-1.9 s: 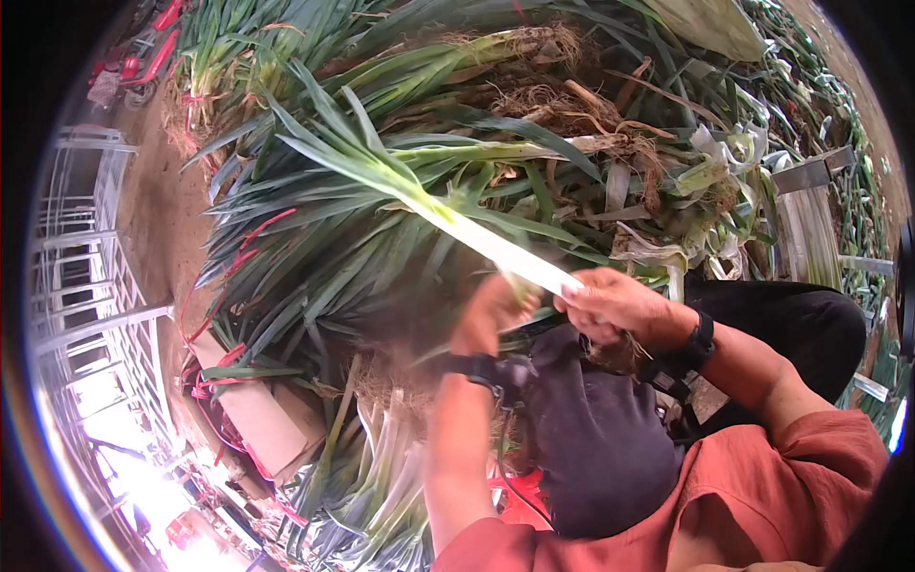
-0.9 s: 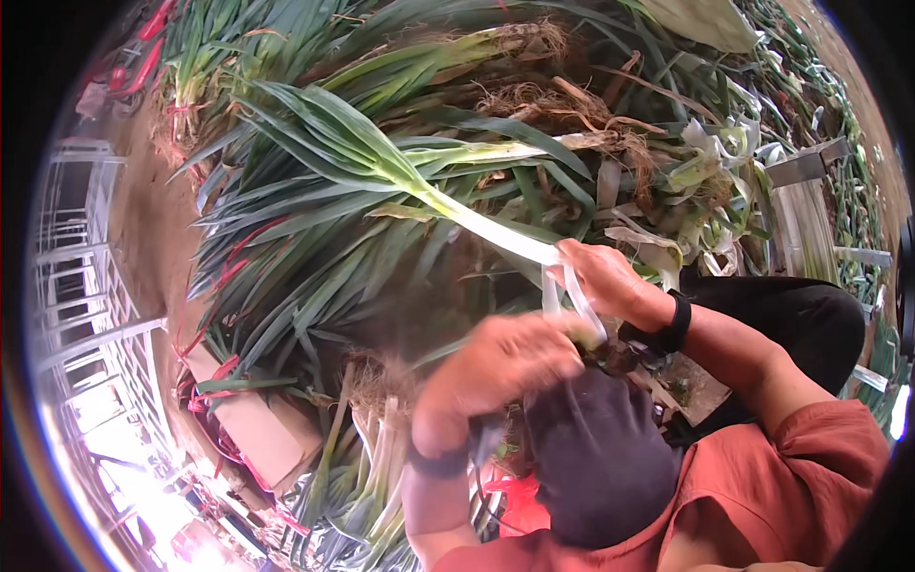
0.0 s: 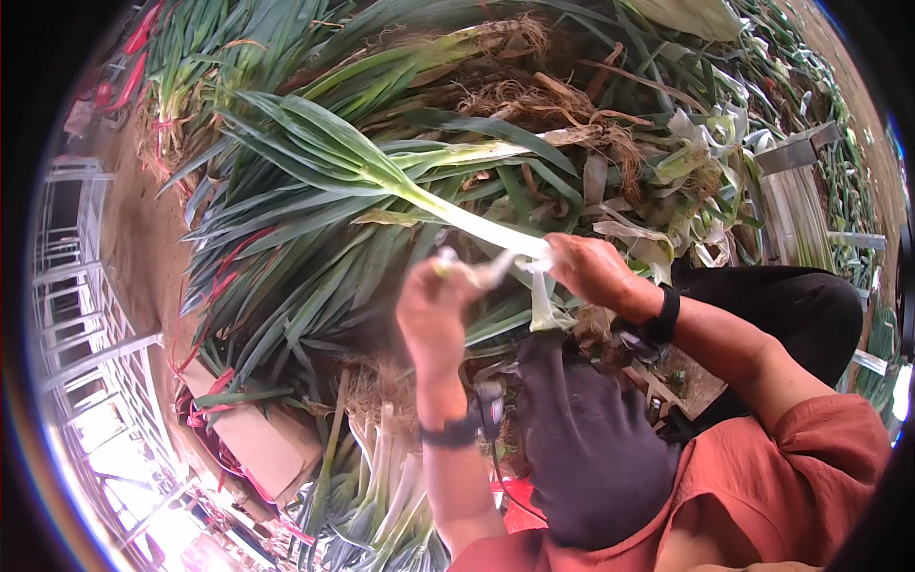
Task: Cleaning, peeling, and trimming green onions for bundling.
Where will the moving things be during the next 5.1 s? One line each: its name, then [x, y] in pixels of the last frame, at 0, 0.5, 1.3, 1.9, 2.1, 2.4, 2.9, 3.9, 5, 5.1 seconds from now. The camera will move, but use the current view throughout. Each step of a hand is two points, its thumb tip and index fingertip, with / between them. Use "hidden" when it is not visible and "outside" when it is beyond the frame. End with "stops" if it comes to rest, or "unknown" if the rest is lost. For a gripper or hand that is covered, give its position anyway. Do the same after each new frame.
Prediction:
green onion with broad leafy top: [429, 203] [413, 216] [411, 219] [416, 222] [412, 223] [416, 222] [415, 227] [412, 220] hidden hidden
left hand: [460, 278]/[453, 271] [444, 233]/[468, 252] [478, 272]/[490, 281] [473, 251]/[482, 258] [476, 256]/[483, 271] [474, 258]/[478, 269] [473, 261]/[479, 268] [425, 208]/[436, 228] [339, 542]/[332, 544] [345, 514]/[334, 515]
right hand: [549, 268]/[550, 252] [528, 294]/[527, 266] [522, 286]/[516, 269] [528, 296]/[528, 281] [525, 297]/[523, 280] [527, 295]/[524, 279] [528, 294]/[526, 280] [511, 241]/[495, 229] [564, 146]/[558, 122] [571, 163]/[568, 146]

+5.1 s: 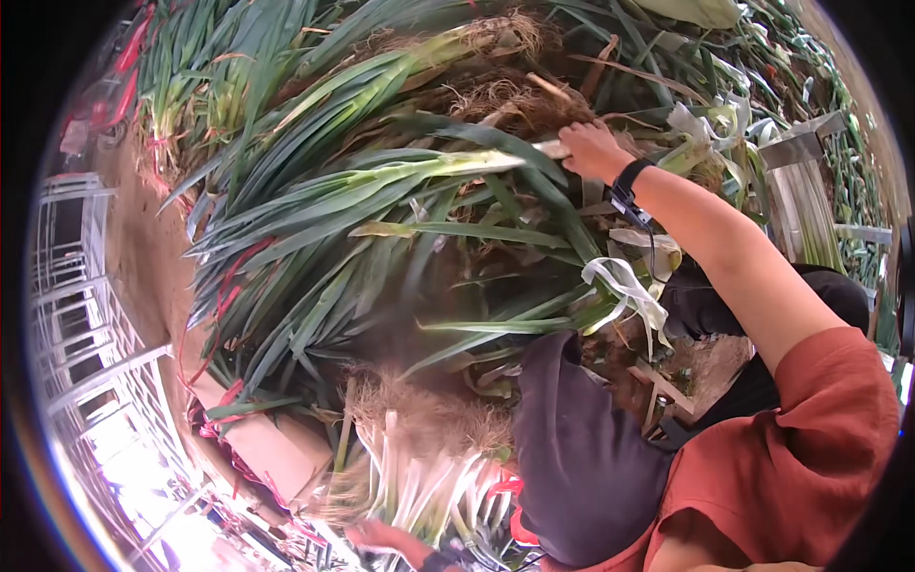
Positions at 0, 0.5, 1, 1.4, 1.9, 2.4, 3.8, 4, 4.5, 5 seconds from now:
green onion with long white stalk: [429, 167] [417, 275] [429, 260] [415, 252] [405, 271] [398, 270] [393, 274] [389, 289] [384, 305] [351, 318]
left hand: [356, 514]/[346, 515] [375, 263]/[402, 258] [404, 260]/[424, 253] [424, 262]/[448, 253] [381, 274]/[401, 262] [549, 290]/[554, 287] [391, 262]/[404, 271] [382, 277]/[396, 289] [341, 276]/[352, 294] [297, 294]/[311, 310]
right hand: [571, 162]/[569, 145] [576, 327]/[588, 308] [567, 331]/[575, 334] [564, 303]/[578, 308] [552, 339]/[566, 335] [547, 313]/[548, 349] [504, 331]/[522, 309] [452, 296]/[436, 227] [522, 284]/[541, 296] [712, 99]/[712, 93]

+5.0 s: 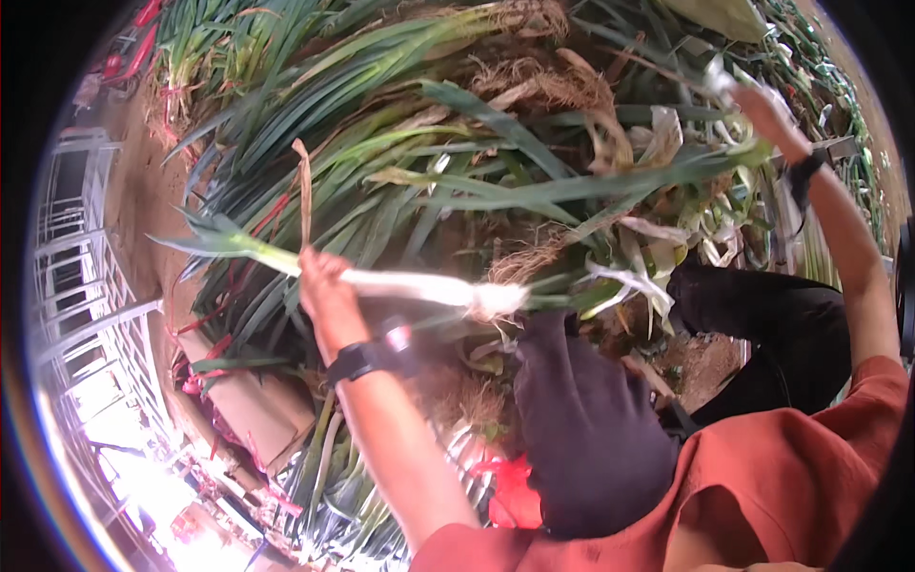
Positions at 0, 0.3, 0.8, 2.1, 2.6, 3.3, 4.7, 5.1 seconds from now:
green onion with long white stalk: [350, 279] [395, 232] [394, 220] [419, 217] [420, 229] [417, 235] [408, 264] [409, 276]
left hand: [300, 244]/[313, 262] [372, 224]/[385, 219] [405, 207]/[405, 212] [416, 199]/[415, 208] [400, 215]/[407, 215] [388, 222]/[396, 218] [352, 252]/[370, 231] [355, 262]/[375, 241]
right hand: [731, 105]/[731, 99] [570, 111]/[566, 95] [475, 255]/[486, 248] [619, 206]/[624, 173] [544, 277]/[538, 284] [543, 277]/[532, 283] [520, 296]/[517, 287] [526, 294]/[513, 297]

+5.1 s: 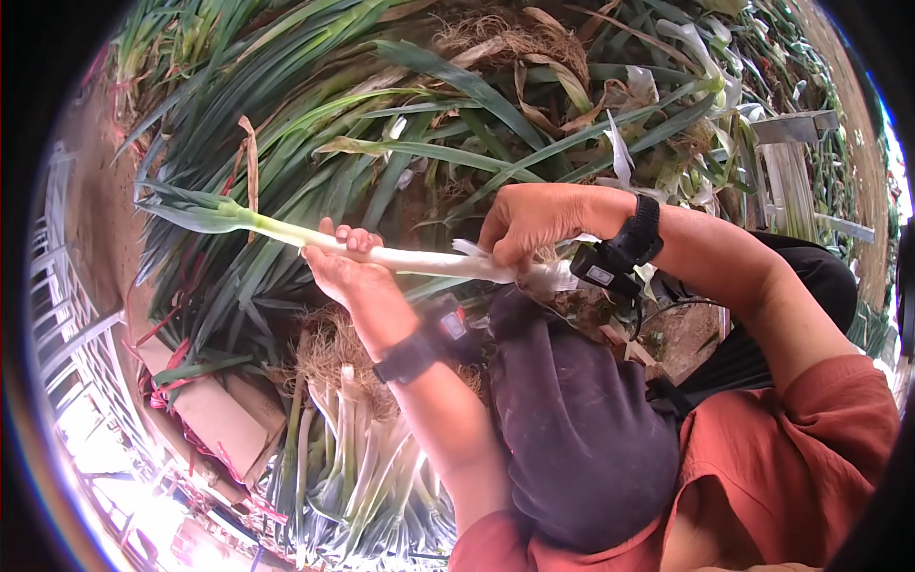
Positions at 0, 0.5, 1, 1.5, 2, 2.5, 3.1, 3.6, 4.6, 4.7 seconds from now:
green onion with long white stalk: [365, 255] [363, 253] [362, 255] [359, 255] [361, 257] [363, 256] [338, 264] [204, 399] [313, 446] [313, 447]
left hand: [305, 244]/[325, 219] [305, 246]/[329, 221] [305, 247]/[329, 224] [303, 249]/[327, 224] [307, 252]/[334, 230] [306, 251]/[333, 224] [272, 268]/[288, 232] [167, 439]/[157, 377] [319, 426]/[301, 414] [323, 425]/[306, 413]
right hand: [501, 265]/[485, 269] [501, 276]/[489, 265] [502, 272]/[485, 273] [499, 276]/[483, 281] [479, 273]/[483, 276] [480, 261]/[484, 267] [494, 242]/[486, 196] [484, 213]/[505, 223] [597, 222]/[610, 219] [598, 224]/[610, 221]

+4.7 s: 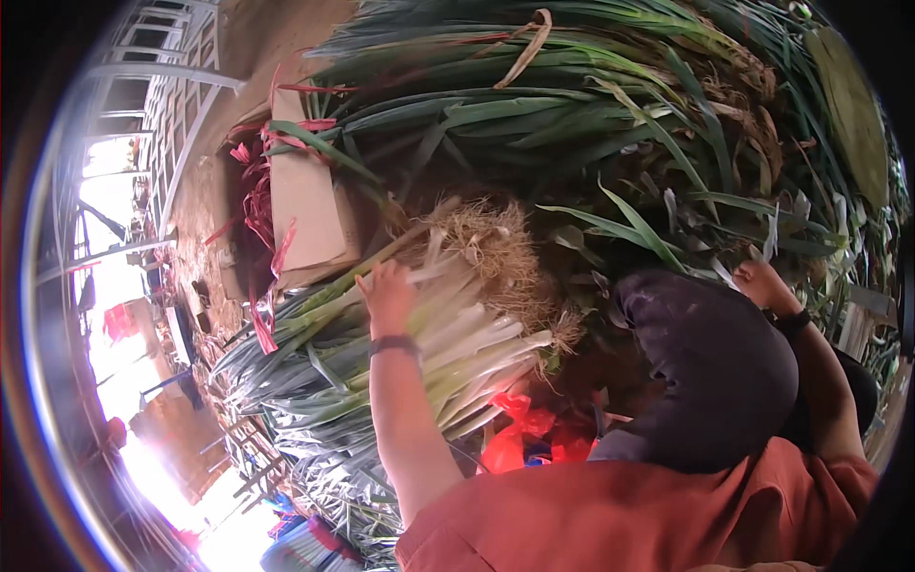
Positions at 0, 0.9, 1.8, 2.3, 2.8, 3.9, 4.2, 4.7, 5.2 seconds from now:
green onion with long white stalk: [377, 293] [379, 266] hidden hidden hidden hidden hidden hidden hidden
thick green onion with brownish skin: hidden hidden [715, 82] [715, 82] [715, 82] [760, 78] [714, 102] [735, 72] [741, 88]
clump of loose onion leaves and peelings: [676, 233] [676, 233] [685, 243] [836, 205] [846, 189] stops
left hand: [406, 281]/[399, 259] [396, 269]/[389, 252] [643, 221]/[635, 203] [645, 226]/[638, 211] [648, 228]/[642, 212] [730, 86]/[732, 110] [663, 109]/[674, 120] [708, 256]/[705, 267] [649, 83]/[650, 95]
right hand: [740, 277]/[746, 281] [715, 271]/[718, 272] [690, 289]/[690, 240] [852, 203]/[849, 201] [770, 125]/[765, 96] [744, 304]/[754, 297] [730, 250]/[719, 258] [752, 140]/[738, 162] [739, 255]/[748, 249]

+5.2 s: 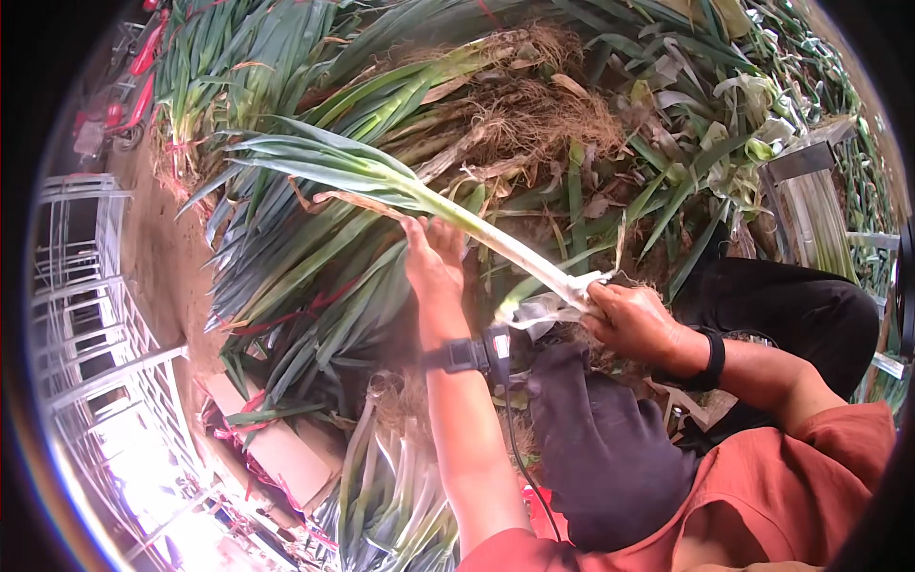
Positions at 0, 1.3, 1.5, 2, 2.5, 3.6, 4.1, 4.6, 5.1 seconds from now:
thick green onion with brownish skin: [436, 204] [459, 188] [453, 198] [458, 201] [465, 194] [451, 212] [449, 216] [438, 209] [433, 215]
left hand: [408, 218]/[429, 209] [547, 314]/[545, 309] [467, 236]/[478, 234] [466, 206]/[464, 217] [640, 240]/[632, 236] [455, 247]/[468, 248] [470, 233]/[485, 235] [441, 216]/[463, 219] [410, 212]/[442, 206]
right hand: [592, 320]/[601, 301] [593, 284]/[589, 279] [592, 304]/[599, 294] [590, 316]/[599, 298] [590, 308]/[584, 283] [550, 309]/[553, 309] [516, 292]/[533, 274] [646, 353]/[665, 361] [532, 228]/[518, 213]

